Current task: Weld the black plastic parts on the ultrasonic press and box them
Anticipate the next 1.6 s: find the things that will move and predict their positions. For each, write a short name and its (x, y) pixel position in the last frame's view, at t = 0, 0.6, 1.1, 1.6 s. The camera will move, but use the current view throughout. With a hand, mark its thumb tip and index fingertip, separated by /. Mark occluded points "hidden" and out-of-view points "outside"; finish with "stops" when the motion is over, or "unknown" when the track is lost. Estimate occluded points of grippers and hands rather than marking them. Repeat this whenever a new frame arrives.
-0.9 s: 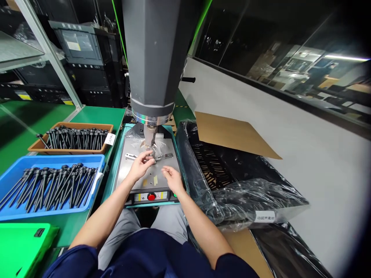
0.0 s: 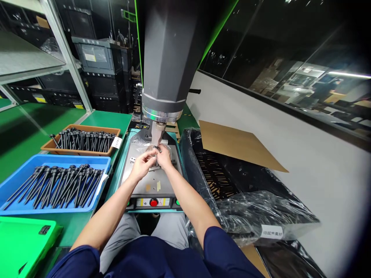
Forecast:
black plastic stem with knob head: (158, 150) (169, 172) (162, 175) (129, 179)
clear plastic film: (148, 148) (155, 155) stops
left hand: (156, 158)/(156, 152) (158, 169)/(158, 166) (161, 185)/(160, 183) (126, 189)/(126, 190)
right hand: (154, 148)/(154, 145) (164, 173)/(168, 170) (161, 175)/(165, 172) (143, 185)/(144, 174)

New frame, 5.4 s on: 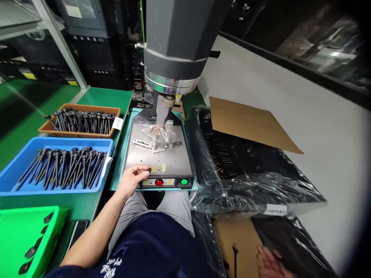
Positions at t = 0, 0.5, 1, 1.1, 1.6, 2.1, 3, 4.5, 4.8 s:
black plastic stem with knob head: hidden (166, 180) (164, 180) (166, 180) (170, 181) (166, 154) (159, 137) stops
small black plastic cap: (149, 170) (157, 169) (159, 171) (161, 171) (164, 168) (163, 144) (159, 128) hidden hidden
clear plastic film: (159, 136) (159, 136) (159, 136) (159, 136) (159, 136) (157, 133) (157, 127) (159, 132) (164, 132)
left hand: (150, 172)/(148, 168) (156, 173)/(155, 167) (156, 174)/(157, 170) (159, 176)/(160, 170) (163, 173)/(164, 164) (156, 139)/(148, 128) (160, 128)/(153, 118) (165, 137)/(159, 126) (164, 137)/(159, 127)
right hand: (279, 250)/(254, 246) (165, 186)/(165, 189) (164, 184)/(163, 188) (165, 183)/(165, 188) (167, 169)/(161, 166) (163, 144)/(163, 139) (158, 129)/(159, 124) (165, 139)/(164, 134) (175, 135)/(177, 129)

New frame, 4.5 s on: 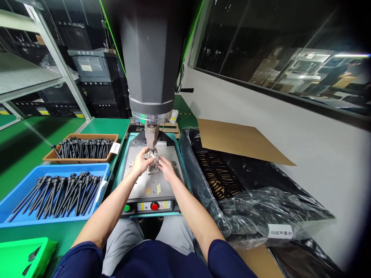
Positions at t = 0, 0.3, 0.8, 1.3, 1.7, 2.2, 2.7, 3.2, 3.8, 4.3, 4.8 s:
black plastic stem with knob head: (152, 159) (152, 159) (152, 159) (152, 159) (152, 159) (152, 159) (152, 159) (152, 159) (153, 155) (154, 166) (155, 182)
small black plastic cap: hidden hidden hidden hidden hidden hidden hidden hidden (153, 152) (155, 159) (156, 177)
left hand: (156, 158)/(151, 149) (156, 158)/(151, 149) (156, 160)/(153, 150) (136, 179)/(128, 168) (126, 207)/(120, 193) (125, 205)/(121, 193) (143, 177)/(144, 174) (155, 158)/(154, 164) (151, 157)/(151, 161) (148, 158)/(148, 162) (152, 179)/(151, 177)
right hand: (158, 160)/(157, 156) (167, 156)/(169, 150) (168, 167)/(171, 166) (182, 186)/(183, 179) (183, 205)/(186, 192) (181, 205)/(187, 192) (185, 196)/(186, 190) (158, 170)/(157, 164) (153, 155)/(152, 149) (153, 160)/(156, 158) (152, 181)/(157, 176)

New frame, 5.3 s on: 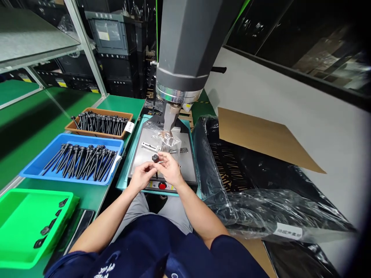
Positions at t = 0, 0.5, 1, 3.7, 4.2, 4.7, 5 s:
black plastic stem with knob head: (156, 164) (150, 164) (85, 155) hidden hidden hidden hidden
black plastic stem with knob head: hidden hidden hidden hidden hidden (170, 188) (147, 186)
small black plastic cap: (155, 158) (150, 158) (90, 149) hidden hidden hidden hidden
small black plastic cap: hidden hidden hidden (62, 204) (40, 203) (127, 184) (140, 180)
left hand: (158, 168)/(157, 168) (154, 173)/(154, 170) (91, 159)/(91, 157) (66, 202)/(58, 203) (46, 200)/(40, 200) (129, 190)/(131, 181) (139, 185)/(141, 176)
right hand: (154, 165)/(157, 155) (148, 166)/(153, 156) (149, 173)/(151, 166) unknown

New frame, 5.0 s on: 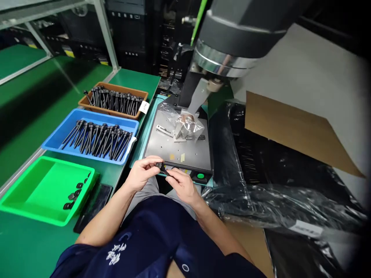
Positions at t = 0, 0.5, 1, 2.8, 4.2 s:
black plastic stem with knob head: (166, 171) (171, 170) (176, 168) (184, 121) (183, 126)
small black plastic cap: (160, 164) (170, 163) (177, 162) (183, 116) hidden
clear plastic film: (185, 125) (185, 125) (185, 125) (176, 116) (178, 117)
left hand: (159, 169)/(161, 161) (168, 165)/(169, 158) (176, 164)/(177, 159) (182, 115)/(178, 113) (183, 120)/(179, 112)
right hand: (167, 176)/(161, 173) (177, 176)/(170, 172) (182, 173)/(176, 174) (188, 117)/(186, 113) (199, 119)/(191, 121)

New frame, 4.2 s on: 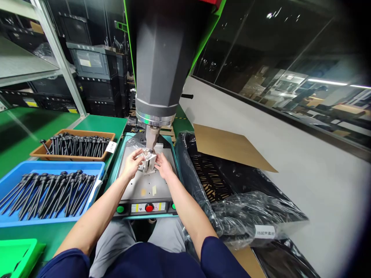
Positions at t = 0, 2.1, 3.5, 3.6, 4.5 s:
clear plastic film: (145, 152) (146, 145) (145, 152) (144, 152) (140, 148)
left hand: (145, 156)/(142, 149) (146, 139)/(144, 133) (145, 148)/(142, 146) (145, 148)/(143, 146) (149, 160)/(155, 153)
right hand: (161, 152)/(155, 154) (158, 146)/(156, 145) (163, 157)/(162, 163) (166, 157)/(165, 162) (149, 154)/(148, 148)

